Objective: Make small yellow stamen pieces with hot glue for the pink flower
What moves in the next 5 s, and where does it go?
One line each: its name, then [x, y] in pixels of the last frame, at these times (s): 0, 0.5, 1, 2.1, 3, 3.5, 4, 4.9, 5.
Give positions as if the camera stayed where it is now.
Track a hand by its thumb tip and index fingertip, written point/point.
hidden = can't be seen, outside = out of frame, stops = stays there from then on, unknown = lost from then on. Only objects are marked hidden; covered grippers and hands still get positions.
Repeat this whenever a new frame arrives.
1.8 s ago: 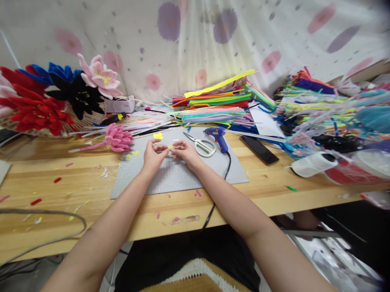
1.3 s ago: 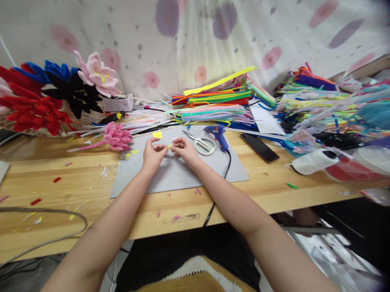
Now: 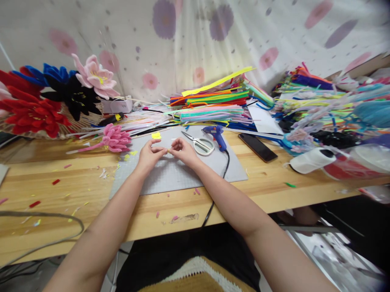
left hand: [170, 150]/[161, 142] [168, 149]/[158, 141] [169, 148]/[158, 140] [166, 145]/[154, 142] [168, 146]/[156, 140] [168, 145]/[154, 141] [167, 145]/[153, 143] [166, 144]/[159, 144] [167, 144]/[158, 143]

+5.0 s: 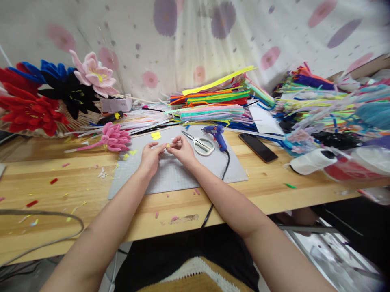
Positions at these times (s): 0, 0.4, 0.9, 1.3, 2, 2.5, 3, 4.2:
blue hot glue gun: [216, 133] [216, 133] [216, 133] [216, 133] [216, 133] [216, 133] [216, 133] [191, 145]
small yellow stamen piece: [168, 146] [167, 147] [168, 148] [167, 147] [167, 148] [168, 149] [175, 147] [176, 148]
right hand: [167, 148]/[174, 143] [166, 150]/[173, 143] [166, 150]/[172, 144] [165, 150]/[172, 143] [167, 149]/[173, 144] [167, 149]/[175, 145] [178, 151]/[183, 146] [187, 152]/[189, 154]

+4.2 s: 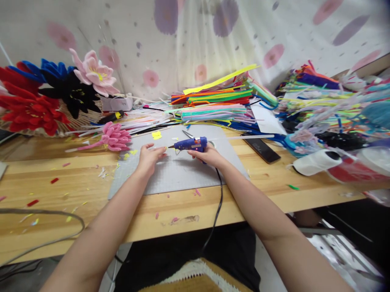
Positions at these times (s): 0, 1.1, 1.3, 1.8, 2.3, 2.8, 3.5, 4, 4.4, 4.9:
blue hot glue gun: [191, 145] [191, 146] [191, 145] [193, 143] [208, 133] [228, 129] [224, 136] stops
thin white stamen stem: hidden hidden hidden hidden hidden hidden [162, 152] [164, 147] [163, 150] [150, 150]
left hand: [166, 148]/[154, 144] [166, 148]/[155, 144] [166, 148]/[155, 143] [167, 149]/[156, 144] [166, 148]/[155, 143] [164, 146]/[151, 142] [164, 146]/[154, 142] [161, 141]/[156, 142] [163, 144]/[152, 140] [145, 142]/[130, 135]
right hand: [187, 152]/[190, 154] [185, 152]/[187, 152] [185, 151]/[187, 151] [187, 149]/[191, 152] [200, 138]/[205, 146] [220, 133]/[225, 136] [193, 151]/[198, 147] [165, 148]/[170, 141] [165, 151]/[171, 144] [168, 154]/[170, 150]

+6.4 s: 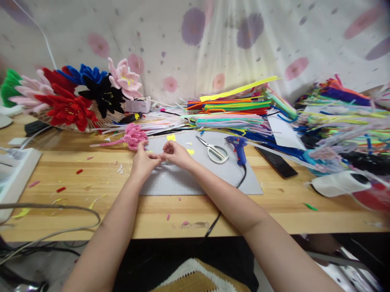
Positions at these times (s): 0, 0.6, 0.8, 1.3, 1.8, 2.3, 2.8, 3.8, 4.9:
left hand: [165, 159]/[150, 142] [159, 153]/[146, 142] [159, 154]/[145, 146] [161, 156]/[150, 147] [161, 154]/[151, 146] [161, 153]/[151, 146] [161, 151]/[152, 143] [161, 149]/[150, 142] [164, 152]/[153, 145]
right hand: [160, 155]/[164, 150] [167, 155]/[163, 149] [169, 155]/[166, 148] [167, 153]/[167, 146] [167, 150]/[171, 144] [167, 153]/[169, 147] [163, 150]/[171, 145] [165, 150]/[170, 146] [166, 149]/[172, 143]

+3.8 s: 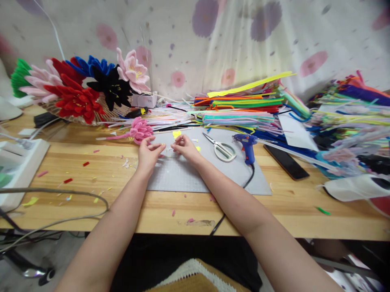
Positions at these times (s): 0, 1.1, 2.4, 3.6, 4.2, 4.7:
small yellow stamen piece: [198, 148] [198, 148] [198, 148] [174, 149] stops
left hand: [167, 145]/[156, 138] [170, 147]/[158, 141] [166, 144]/[155, 141] [174, 150]/[165, 143] stops

